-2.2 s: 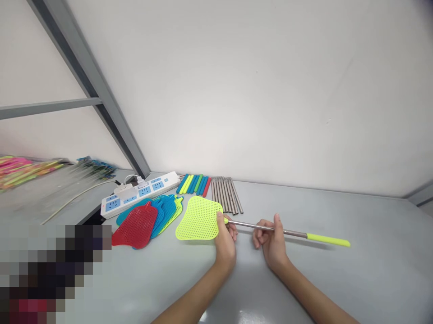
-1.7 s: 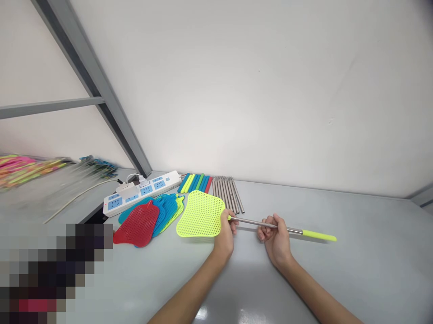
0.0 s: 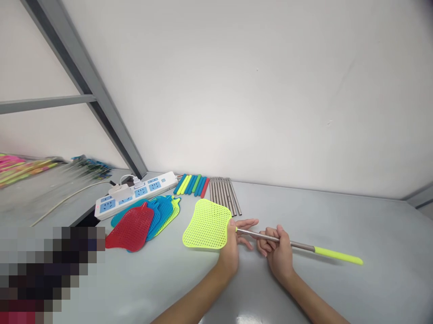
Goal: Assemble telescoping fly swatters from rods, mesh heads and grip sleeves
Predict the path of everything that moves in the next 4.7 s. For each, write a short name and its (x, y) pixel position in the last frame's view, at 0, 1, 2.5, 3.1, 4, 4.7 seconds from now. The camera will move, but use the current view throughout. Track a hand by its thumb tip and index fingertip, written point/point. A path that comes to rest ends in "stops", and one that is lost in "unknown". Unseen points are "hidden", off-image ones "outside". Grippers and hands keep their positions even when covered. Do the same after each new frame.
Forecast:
neon yellow telescoping fly swatter: (243, 232) (238, 226) (232, 225) (232, 231) (245, 241) (244, 239)
left hand: (234, 219)/(254, 221) (224, 212)/(242, 217) (214, 210)/(232, 212) (218, 211)/(234, 217) (229, 222)/(248, 230) (228, 220)/(245, 228)
right hand: (276, 224)/(276, 246) (259, 225)/(262, 247) (254, 231)/(250, 260) (251, 242)/(243, 270) (254, 238)/(246, 267) (253, 237)/(242, 264)

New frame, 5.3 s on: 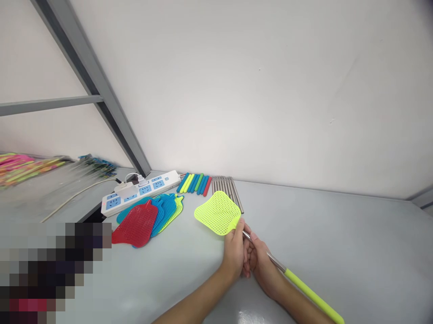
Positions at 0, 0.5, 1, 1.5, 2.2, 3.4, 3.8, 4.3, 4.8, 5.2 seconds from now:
neon yellow telescoping fly swatter: (246, 235) (233, 226) (236, 221) (234, 223) (231, 225) (238, 234) (238, 230) (240, 229) (242, 227) (245, 228)
left hand: (242, 219)/(249, 233) (225, 211)/(232, 223) (234, 210)/(237, 226) (232, 210)/(234, 228) (225, 207)/(235, 220) (239, 224)/(256, 236) (233, 215)/(253, 226) (227, 213)/(240, 218) (228, 210)/(242, 218) (235, 210)/(250, 216)
right hand: (253, 234)/(246, 260) (256, 230)/(257, 251) (261, 227)/(260, 247) (253, 228)/(253, 251) (253, 236)/(247, 255) (254, 234)/(251, 260) (256, 232)/(255, 257) (254, 233)/(252, 255) (258, 230)/(256, 251) (259, 232)/(258, 253)

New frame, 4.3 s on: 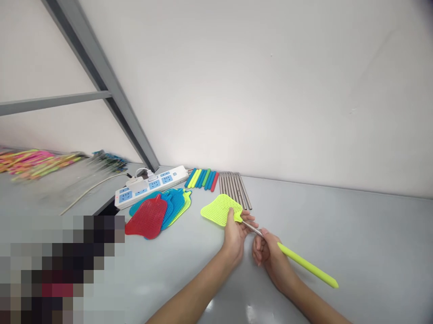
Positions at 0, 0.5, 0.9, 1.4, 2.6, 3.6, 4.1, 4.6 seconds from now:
neon yellow telescoping fly swatter: (248, 225) (250, 223) (252, 224) (259, 229) (245, 219) (246, 219) (250, 220) (252, 222)
left hand: (234, 208)/(248, 213) (236, 206)/(250, 214) (242, 205)/(258, 212) (247, 212)/(265, 220) (230, 206)/(246, 214) (232, 206)/(247, 211) (238, 209)/(250, 218) (246, 212)/(256, 222)
right hand: (262, 229)/(260, 250) (266, 226)/(264, 246) (267, 228)/(266, 249) (268, 226)/(266, 250) (280, 220)/(279, 238) (275, 217)/(276, 237) (273, 216)/(266, 223) (268, 221)/(267, 226)

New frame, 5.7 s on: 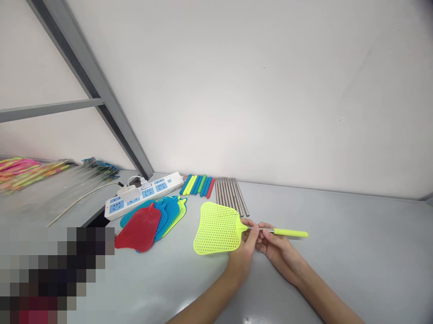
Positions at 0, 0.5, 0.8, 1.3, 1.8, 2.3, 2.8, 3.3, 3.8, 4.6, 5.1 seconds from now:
neon yellow telescoping fly swatter: (253, 229) (254, 223) (261, 218) (270, 213) (272, 213) (280, 214) (294, 210) (295, 202) (296, 199) (294, 194) (294, 194)
left hand: (258, 226)/(257, 226) (250, 221)/(254, 225) (237, 216)/(242, 218) (231, 214)/(233, 210) (237, 215)/(229, 202) (243, 217)/(236, 203) (253, 223)/(252, 214) (254, 227)/(260, 226) (252, 228)/(258, 226) (252, 228)/(259, 226) (248, 223)/(254, 221)
right hand: (265, 230)/(261, 227) (270, 225)/(262, 221) (276, 221)/(271, 216) (285, 215)/(282, 211) (278, 216)/(274, 210) (279, 214)/(277, 210) (291, 209)/(293, 208) (298, 203)/(298, 202) (301, 197)/(298, 196) (300, 192)/(296, 193) (271, 198)/(268, 202)

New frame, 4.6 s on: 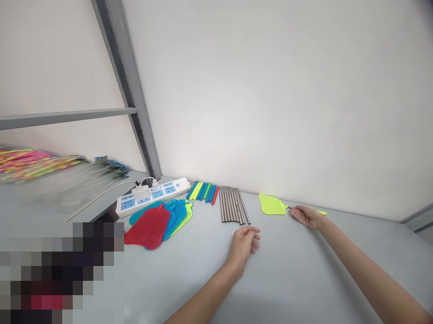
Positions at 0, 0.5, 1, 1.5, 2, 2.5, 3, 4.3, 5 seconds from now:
silver telescoping metal rod: (245, 206) (245, 206) (245, 205) (250, 206) (264, 207) (262, 214) (266, 219) (299, 241) (300, 244)
left hand: (254, 234)/(260, 232) (252, 229)/(257, 228) (242, 220)/(245, 213) (241, 217)/(241, 210) (247, 221)/(250, 214) (247, 218)/(243, 204) (247, 218)/(247, 217) (269, 236)/(269, 251) (269, 235)/(261, 251)
right hand: (297, 206)/(293, 207) (272, 208)/(269, 212) (248, 216)/(251, 217) (260, 217)/(263, 218) (274, 215)/(270, 221) (284, 217)/(279, 218) (289, 217)/(284, 218) (273, 234)/(276, 243) (271, 233)/(281, 245)

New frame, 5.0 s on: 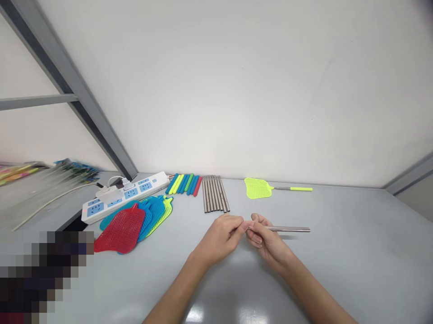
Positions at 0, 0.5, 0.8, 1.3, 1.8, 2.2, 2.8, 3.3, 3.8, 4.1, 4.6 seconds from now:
silver telescoping metal rod: (279, 229) (276, 225) (275, 225) (280, 224) (274, 227) (266, 228) (266, 234) (265, 238) (271, 240) (272, 235) (271, 232)
left hand: (247, 223)/(239, 241) (240, 220)/(230, 235) (236, 216)/(225, 232) (234, 215)/(227, 231) (239, 224)/(248, 211) (252, 231)/(258, 219) (244, 227)/(250, 238) (243, 223)/(242, 237) (240, 220)/(243, 227) (236, 214)/(235, 223) (234, 214)/(235, 224)
right hand: (249, 221)/(260, 231) (253, 218)/(265, 228) (256, 217)/(268, 227) (258, 215)/(270, 226) (252, 218)/(258, 227) (250, 222)/(254, 231) (247, 223)/(253, 234) (247, 224)/(253, 238) (248, 224)/(255, 234) (251, 222)/(260, 233) (253, 220)/(262, 230)

